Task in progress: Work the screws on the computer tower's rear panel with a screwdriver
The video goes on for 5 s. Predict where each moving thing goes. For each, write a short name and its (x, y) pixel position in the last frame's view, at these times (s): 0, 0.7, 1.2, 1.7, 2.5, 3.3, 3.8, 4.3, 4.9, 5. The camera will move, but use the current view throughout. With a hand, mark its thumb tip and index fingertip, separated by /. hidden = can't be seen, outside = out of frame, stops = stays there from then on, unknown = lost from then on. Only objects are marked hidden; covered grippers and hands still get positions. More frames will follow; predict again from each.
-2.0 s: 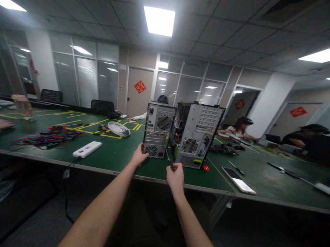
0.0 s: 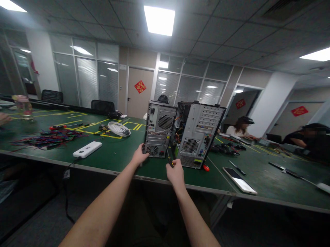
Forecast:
right hand: (168, 164)/(170, 164) (172, 160)/(171, 159) (173, 157)/(174, 161) unknown

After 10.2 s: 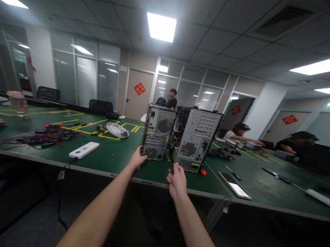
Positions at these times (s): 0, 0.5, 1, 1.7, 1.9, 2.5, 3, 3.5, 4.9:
black and yellow screwdriver: (171, 164) (171, 163) (170, 162) (172, 164) (169, 165) (173, 162) (171, 162) (172, 161) (171, 180)
left hand: (146, 156)/(142, 146) (146, 156)/(143, 146) (146, 156)/(143, 146) (146, 156)/(143, 146) (146, 156)/(143, 146) (147, 156)/(142, 146) (146, 157)/(143, 146) (146, 156)/(142, 146) (128, 152)/(126, 147)
right hand: (175, 160)/(173, 165) (171, 166)/(171, 166) (170, 165)/(171, 167) (173, 165)/(171, 168) (169, 168)/(170, 169) (172, 164)/(173, 166) (171, 164)/(173, 166) (174, 162)/(172, 168) (172, 184)/(172, 187)

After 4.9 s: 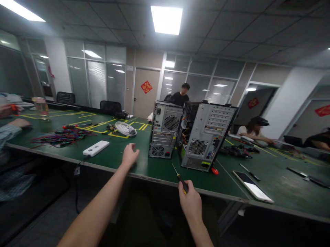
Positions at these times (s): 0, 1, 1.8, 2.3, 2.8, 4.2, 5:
black and yellow screwdriver: (180, 179) (179, 185) (170, 187) (170, 188) (169, 186) (155, 169) (155, 168)
left hand: (136, 150)/(134, 145) (121, 150)/(121, 151) (162, 161)/(161, 160) (161, 161)/(162, 161) (162, 161)/(162, 161) (152, 155)/(148, 151) (152, 156)/(148, 152)
right hand: (180, 183)/(181, 185) (180, 190)/(179, 193) (172, 195)/(170, 197) (171, 193)/(169, 196) (171, 191)/(169, 195) (157, 173)/(157, 175) (156, 171)/(156, 173)

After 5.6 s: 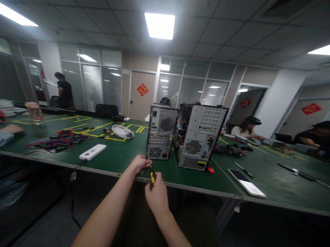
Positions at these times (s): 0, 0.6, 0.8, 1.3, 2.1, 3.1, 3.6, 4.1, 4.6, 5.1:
right hand: (151, 183)/(152, 174) (153, 179)/(152, 178) (151, 179)/(152, 180) (151, 184)/(150, 179) (153, 188)/(145, 179) (150, 186)/(146, 178) (148, 186)/(144, 178) (151, 187)/(143, 177) (148, 183)/(146, 177) (148, 184)/(146, 177)

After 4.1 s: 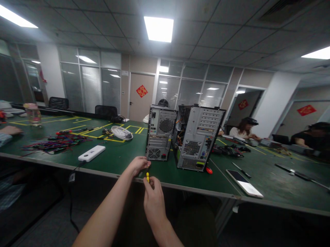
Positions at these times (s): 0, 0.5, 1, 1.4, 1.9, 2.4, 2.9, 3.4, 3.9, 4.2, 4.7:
left hand: (151, 162)/(148, 158) (150, 162)/(148, 157) (150, 162)/(148, 157) (151, 161)/(148, 158) (150, 161)/(147, 158) (150, 161)/(148, 158) (151, 160)/(148, 158) (150, 162)/(146, 157) (140, 155)/(142, 154) (143, 154)/(145, 151) (142, 157)/(144, 155)
right hand: (150, 188)/(142, 178) (147, 184)/(145, 178) (147, 185)/(145, 178) (148, 183)/(144, 175) (148, 182)/(141, 172) (146, 181)/(144, 173) (149, 185)/(144, 177) (148, 184)/(147, 178) (148, 185)/(145, 180) (149, 186)/(144, 180) (148, 188)/(144, 181)

